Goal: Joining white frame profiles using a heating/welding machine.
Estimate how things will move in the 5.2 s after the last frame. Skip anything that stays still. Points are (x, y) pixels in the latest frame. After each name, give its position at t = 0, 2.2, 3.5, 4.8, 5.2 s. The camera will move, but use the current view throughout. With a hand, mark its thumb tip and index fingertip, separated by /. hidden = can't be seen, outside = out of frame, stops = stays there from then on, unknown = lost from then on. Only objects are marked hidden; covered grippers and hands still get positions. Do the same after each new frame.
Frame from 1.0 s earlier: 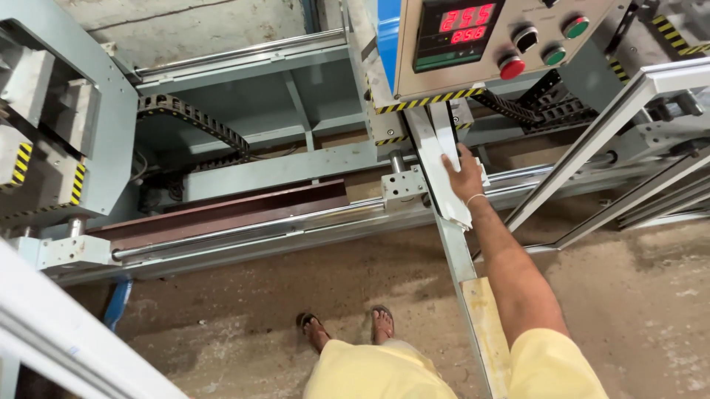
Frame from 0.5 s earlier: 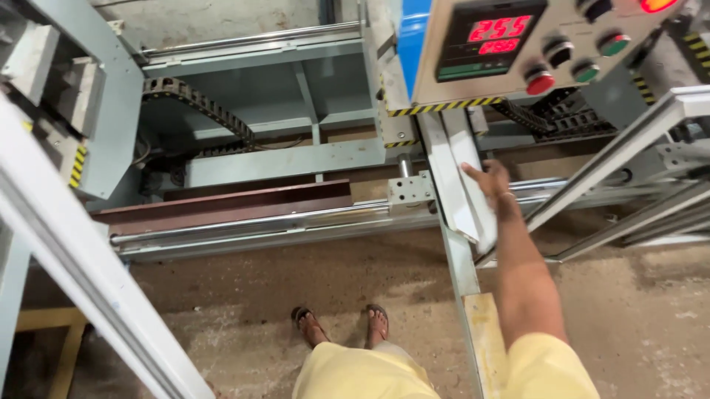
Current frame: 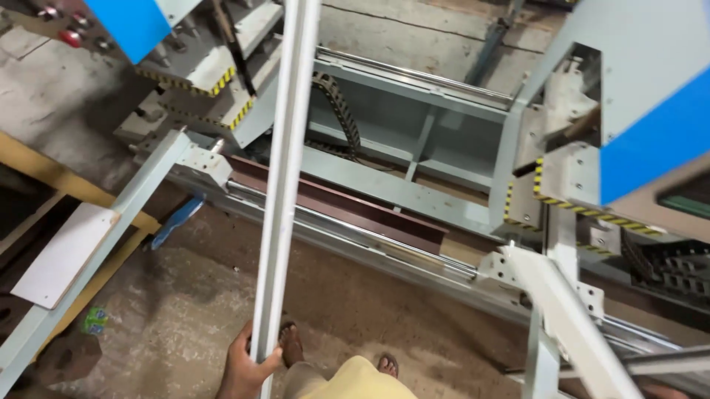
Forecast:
long white frame profile: (286, 166) (340, 181) (429, 124) (431, 128) (467, 141)

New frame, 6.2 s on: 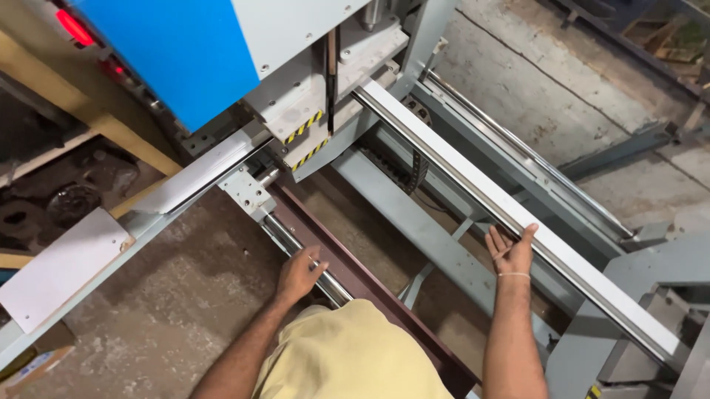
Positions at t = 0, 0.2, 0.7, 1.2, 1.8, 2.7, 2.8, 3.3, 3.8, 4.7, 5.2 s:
long white frame profile: (513, 216) (509, 214) (488, 212) (465, 168) (460, 157) (480, 152) stops
left hand: (326, 265)/(317, 247) (286, 313)/(278, 313) (287, 278)/(284, 279) (429, 185)/(432, 157) (419, 143)/(426, 126) (337, 216)/(334, 203) (341, 222)/(339, 210) (441, 329)/(437, 324) outside outside outside
right hand: (537, 225)/(513, 222) (536, 221)/(507, 221) (523, 228)/(492, 226) (491, 215)/(470, 214) (522, 212)/(499, 206) (514, 219)/(495, 220) (499, 238)/(481, 237) outside outside outside outside

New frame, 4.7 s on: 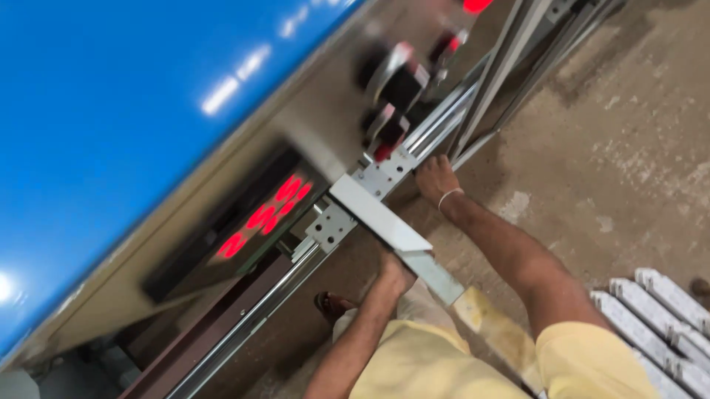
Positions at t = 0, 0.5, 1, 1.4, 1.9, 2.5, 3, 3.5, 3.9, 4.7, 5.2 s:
long white frame profile: outside outside outside outside (7, 324) stops
short white mitred profile: (377, 215) (377, 215) (377, 215) (366, 230) (312, 194) (340, 196) (340, 190) (314, 166) (324, 179) (330, 184) (317, 181)
left hand: (382, 230)/(412, 237) (398, 249)/(414, 253) (308, 261)/(319, 257) (111, 144)/(78, 130) (181, 166)/(159, 147) (331, 179)/(324, 168) (330, 162)/(317, 164) (411, 212)/(363, 166) (323, 124)/outside (388, 180)/(365, 157) (320, 328)/(312, 328)
right hand: (427, 178)/(427, 174) (434, 186)/(432, 186) (429, 195)/(441, 174) (374, 262)/(387, 225) (344, 232)/(348, 222) (340, 211)/(350, 196) (346, 208)/(356, 193) (345, 212)/(352, 186) (336, 210)/(352, 182) (340, 212)/(354, 187) (334, 211)/(349, 188)

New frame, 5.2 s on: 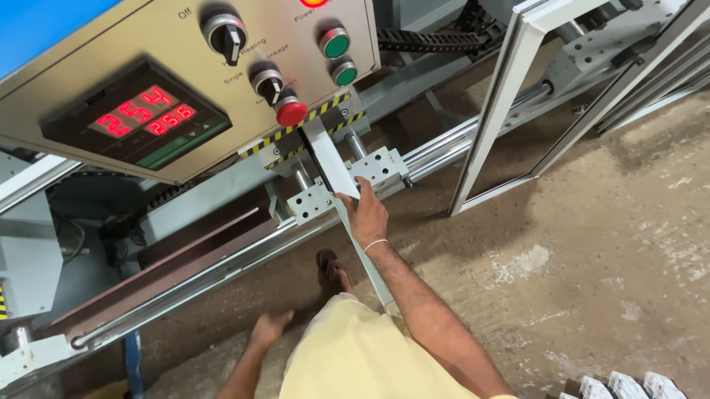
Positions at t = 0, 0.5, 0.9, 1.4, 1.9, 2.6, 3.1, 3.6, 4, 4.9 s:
short white mitred profile: (330, 158) (336, 164) (362, 162) (381, 153) hidden hidden hidden (463, 165) stops
short white mitred profile: hidden hidden outside outside outside (98, 365) (79, 317) (73, 324) (71, 335) (64, 343)
left hand: (293, 313)/(285, 312) (299, 314)/(282, 316) (292, 324)/(281, 322) outside outside outside (52, 376)/(38, 384) (53, 373)/(41, 370) stops
right hand: (338, 195)/(358, 178) (339, 195)/(359, 178) (354, 197)/(374, 181) (324, 230)/(358, 208) (223, 352)/(222, 338) (143, 388)/(140, 377) (147, 360)/(151, 350) outside outside outside

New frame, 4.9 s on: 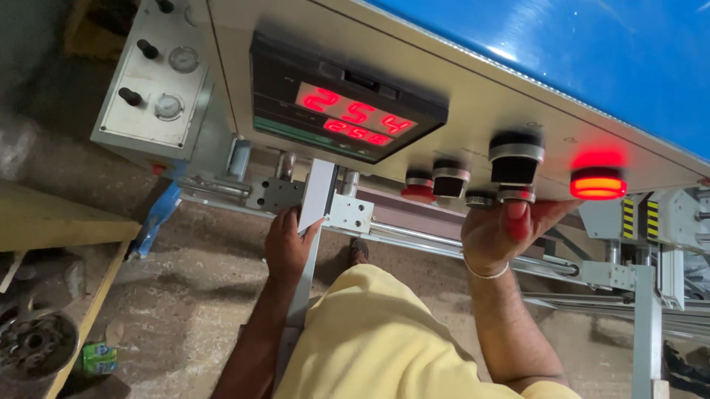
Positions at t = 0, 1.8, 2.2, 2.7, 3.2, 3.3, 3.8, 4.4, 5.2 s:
long white frame profile: (505, 79) (505, 79) (505, 79) (505, 79) (505, 79) (505, 79) (505, 79) (556, 143) (572, 144)
short white mitred profile: (316, 194) (333, 190) (328, 201) stops
left hand: (322, 221)/(301, 211) (376, 337)/(326, 325) (463, 314)/(472, 353) (421, 250)/(431, 270) (428, 242)/(397, 251) (424, 236)/(388, 249) (378, 226)/(318, 226) (344, 273)/(293, 319) (513, 161)/(528, 118)
right hand: (520, 207)/(589, 170) (333, 285)/(329, 206) (427, 281)/(518, 229) (420, 255)/(477, 223) (432, 248)/(447, 211) (445, 257)/(457, 226) (525, 185)/(549, 159) (521, 159)/(554, 124) (542, 160)/(566, 126)

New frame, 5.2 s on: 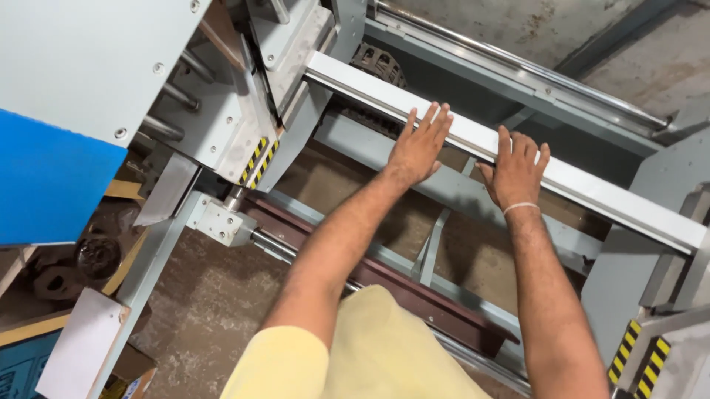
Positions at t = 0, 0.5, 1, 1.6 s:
long white frame profile: (499, 150) (441, 103) (418, 92) (519, 13)
left hand: (437, 165)/(449, 114) (471, 154)/(458, 122) (469, 159)/(460, 123) (431, 134)/(429, 105)
right hand: (477, 167)/(503, 128) (479, 176)/(507, 137) (476, 181)/(506, 145) (441, 149)/(473, 116)

